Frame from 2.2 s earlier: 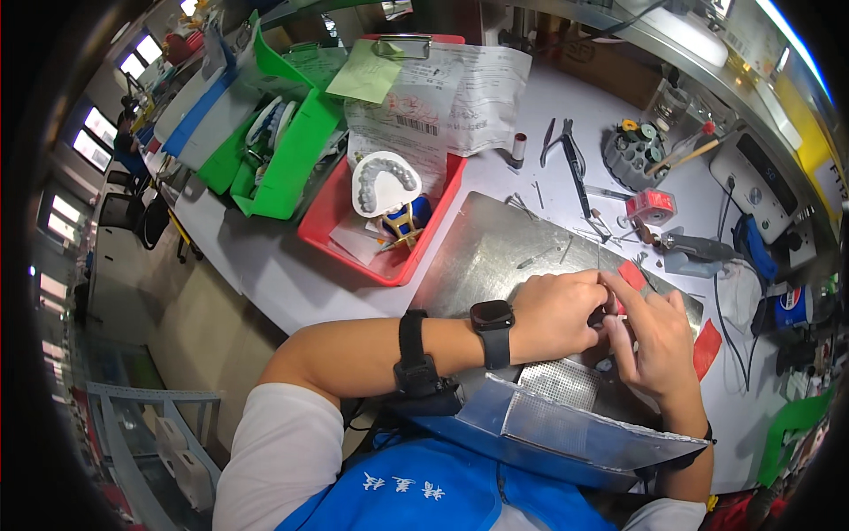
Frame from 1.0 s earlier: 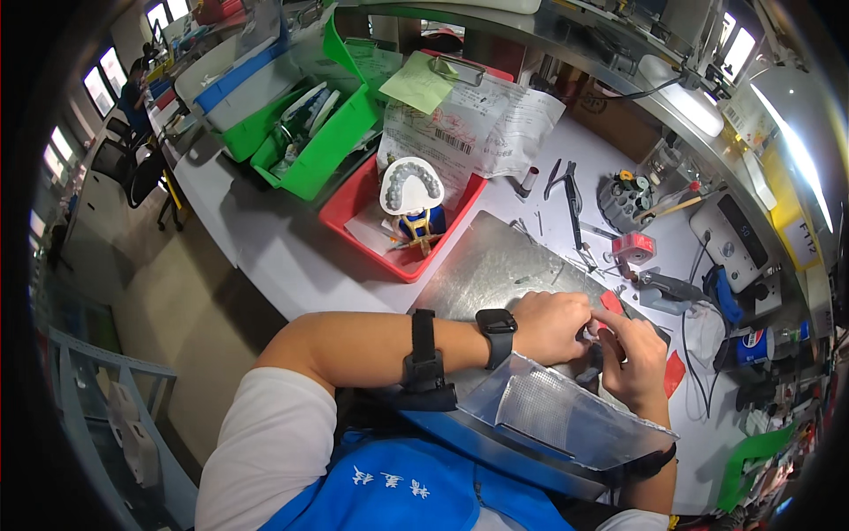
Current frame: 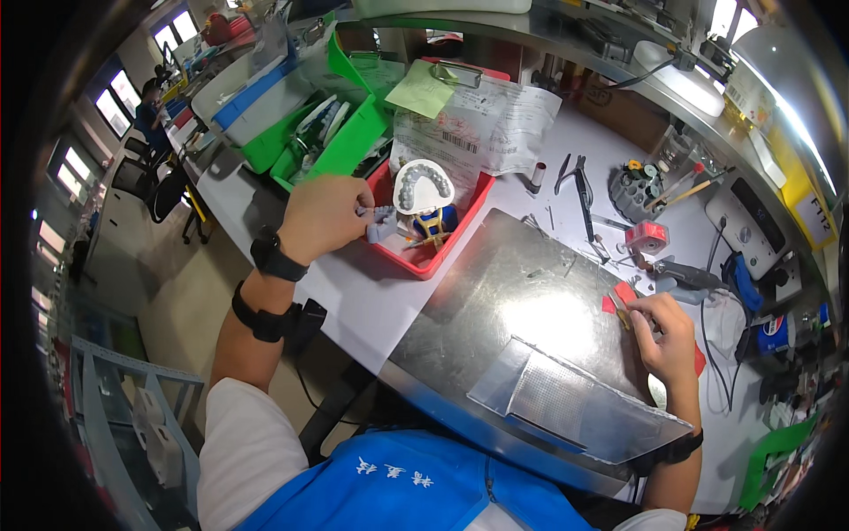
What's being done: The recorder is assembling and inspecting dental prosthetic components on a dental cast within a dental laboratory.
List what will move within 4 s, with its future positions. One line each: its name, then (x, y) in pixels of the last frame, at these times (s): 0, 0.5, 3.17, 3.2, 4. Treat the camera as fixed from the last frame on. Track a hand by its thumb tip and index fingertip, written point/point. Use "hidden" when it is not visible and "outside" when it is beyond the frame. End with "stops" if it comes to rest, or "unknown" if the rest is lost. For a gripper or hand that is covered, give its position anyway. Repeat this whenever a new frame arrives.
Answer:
red tray with clipped paperwork: (424, 219) (423, 220) hidden hidden (815, 209)
yellow tray with paperwork: hidden hidden (819, 218) (819, 219) (827, 237)
small yellow-handled tool: (621, 313) (619, 313) (657, 347) stops
right hand: (641, 317)/(638, 308) (635, 318)/(633, 311) (825, 235)/(832, 225) (826, 239)/(832, 228) (825, 265)/(840, 245)

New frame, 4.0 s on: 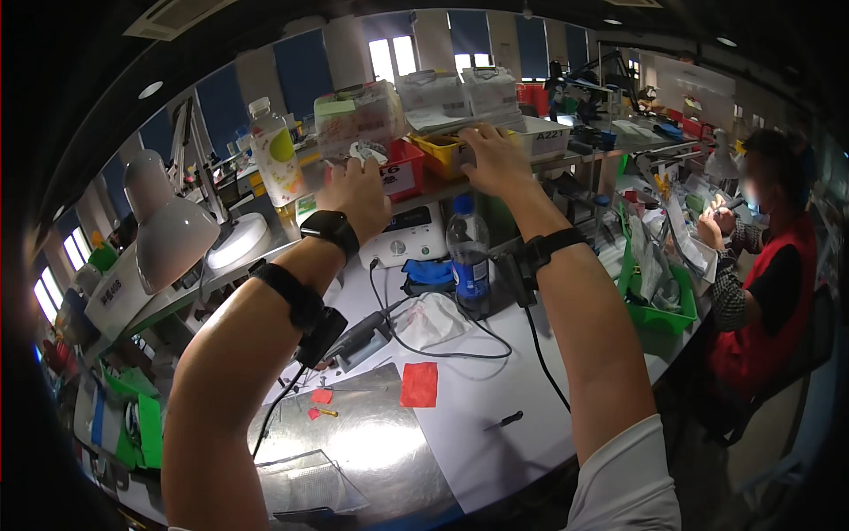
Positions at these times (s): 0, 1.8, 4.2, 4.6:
yellow tray with paperwork: (447, 153) (458, 472) (168, 404) (153, 406)
white tray with paperwork and two casts: (533, 138) hidden (580, 325) (595, 353)
right hand: (471, 166)/(466, 135) outside (623, 404)/(610, 396) (613, 422)/(599, 415)

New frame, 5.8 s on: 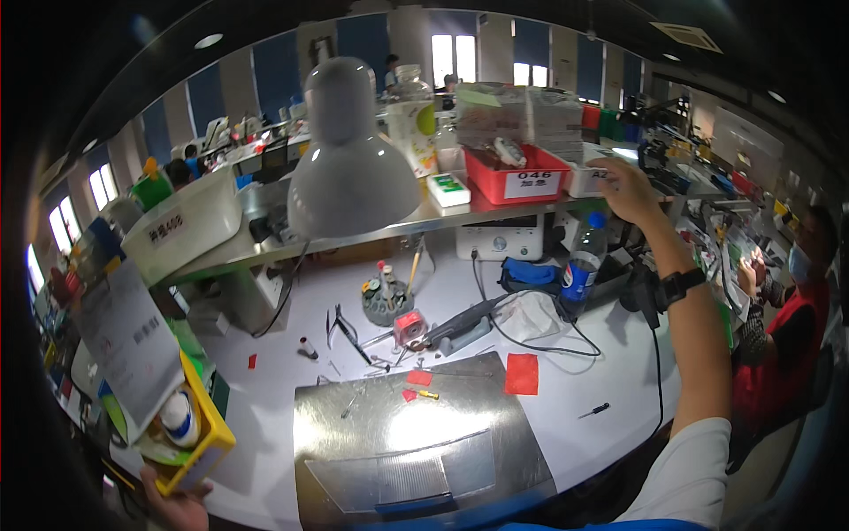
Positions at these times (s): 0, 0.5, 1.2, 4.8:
yellow tray with paperwork: (183, 431) (153, 440) (145, 436) (82, 311)
left hand: (150, 468)/(157, 451) (122, 474)/(131, 454) (111, 459)/(122, 437) (89, 299)/(91, 294)
right hand: (599, 183)/(592, 163) (596, 179)/(608, 166) (614, 176)/(616, 159) unknown

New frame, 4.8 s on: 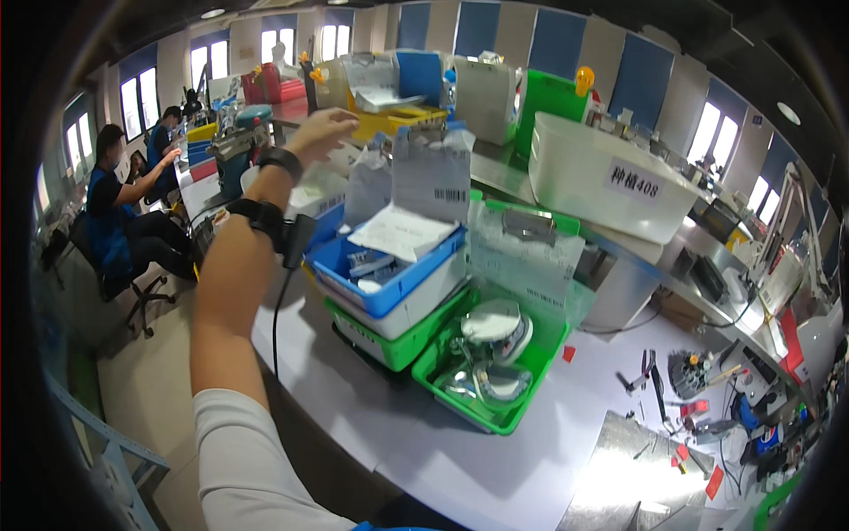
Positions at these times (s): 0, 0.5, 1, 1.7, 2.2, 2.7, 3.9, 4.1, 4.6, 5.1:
green tray with clipped paperwork: (488, 358) (488, 358) (488, 358) (488, 358) (488, 358) (488, 358) (585, 436) (575, 424) (597, 443) (597, 443)
metal articulator with mounted dental cast: (494, 332) (494, 332) (494, 332) (494, 332) (494, 332) (494, 332) (494, 332) (494, 332) (494, 332) (565, 397)
clear plastic bench shield: (670, 522) (670, 522) (670, 522) (665, 522) (669, 522) (666, 526) (645, 520) (641, 522) (643, 526) (661, 524)
left hand: (358, 123)/(357, 120) (322, 264)/(331, 231) (419, 409)/(419, 374) (383, 328)/(339, 279) (375, 290)/(327, 239) (430, 380)/(419, 338) (509, 473)/(522, 472) (501, 462)/(519, 461) (535, 442)/(537, 424) (560, 418)/(573, 367)

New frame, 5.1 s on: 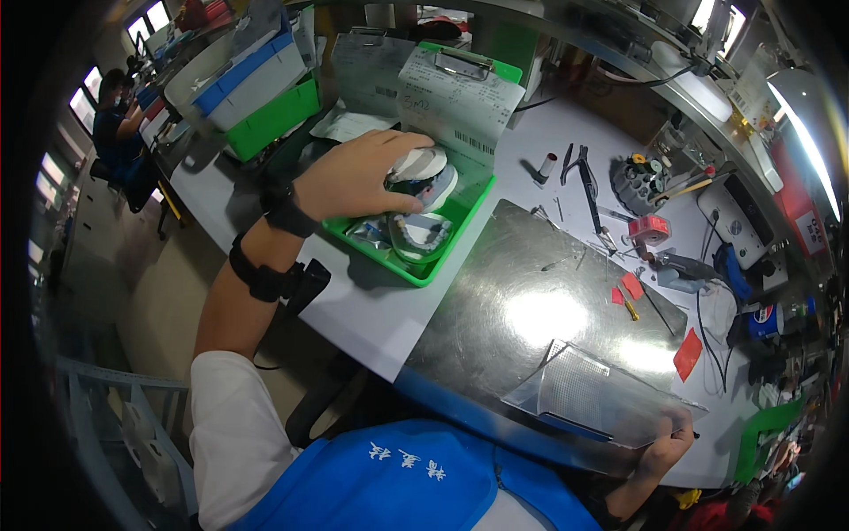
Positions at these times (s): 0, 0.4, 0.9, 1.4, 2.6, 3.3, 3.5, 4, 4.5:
metal articulator with mounted dental cast: (422, 177) (415, 166) (409, 166) (562, 238) (617, 321) (608, 314) (618, 321) (604, 317) (606, 314)
gray dental cast on white base: (421, 234) (421, 234) (421, 234) hidden hidden (481, 194) (572, 280) (566, 285) (566, 288)
left hand: (417, 203)/(428, 141) (407, 180)/(426, 111) (391, 189)/(366, 94) (561, 269)/(557, 165) (521, 264)/(546, 200) (434, 221)/(464, 189) (520, 279)/(555, 276) (562, 326)/(599, 270) (561, 322)/(610, 248)
right hand: (666, 416)/(664, 413) (667, 419)/(667, 414) (668, 418)/(667, 412) (688, 335)/(693, 309) (618, 357)/(657, 294) (611, 356)/(655, 296) (616, 350)/(661, 298) (621, 349)/(680, 290) (618, 348)/(670, 289)

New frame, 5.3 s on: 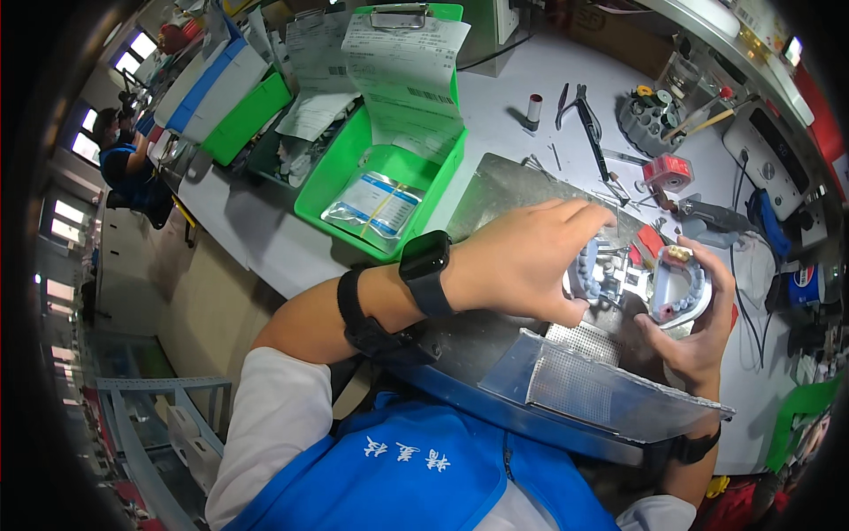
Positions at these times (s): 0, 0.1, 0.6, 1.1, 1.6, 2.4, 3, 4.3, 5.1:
metal articulator with mounted dental cast: (633, 279) (633, 277) (627, 277) (627, 274) (620, 276) (631, 275) (660, 293) (671, 298) (667, 296)
gray dental cast on white base: (586, 269) (585, 268) (573, 250) (574, 232) (565, 246) (601, 231) (613, 274) (631, 285) (626, 284)
rubber-banded bundle of packets: (373, 208) (373, 208) (373, 208) (373, 208) (373, 208) (373, 208) (395, 208) stops
left hand: (580, 300)/(612, 223) (575, 297)/(605, 219) (568, 294)/(601, 217) (585, 278)/(600, 201) (568, 299)/(592, 198) (590, 301)/(606, 188) (375, 229)/(402, 172) (355, 162)/(363, 159) (330, 221)/(334, 211)
right hand: (642, 319)/(697, 247) (640, 318)/(695, 245) (634, 318)/(690, 242) (626, 319)/(686, 241) (630, 314)/(682, 239) (661, 295)/(678, 233) (663, 334)/(725, 256) (676, 340)/(733, 263) (671, 340)/(731, 261)

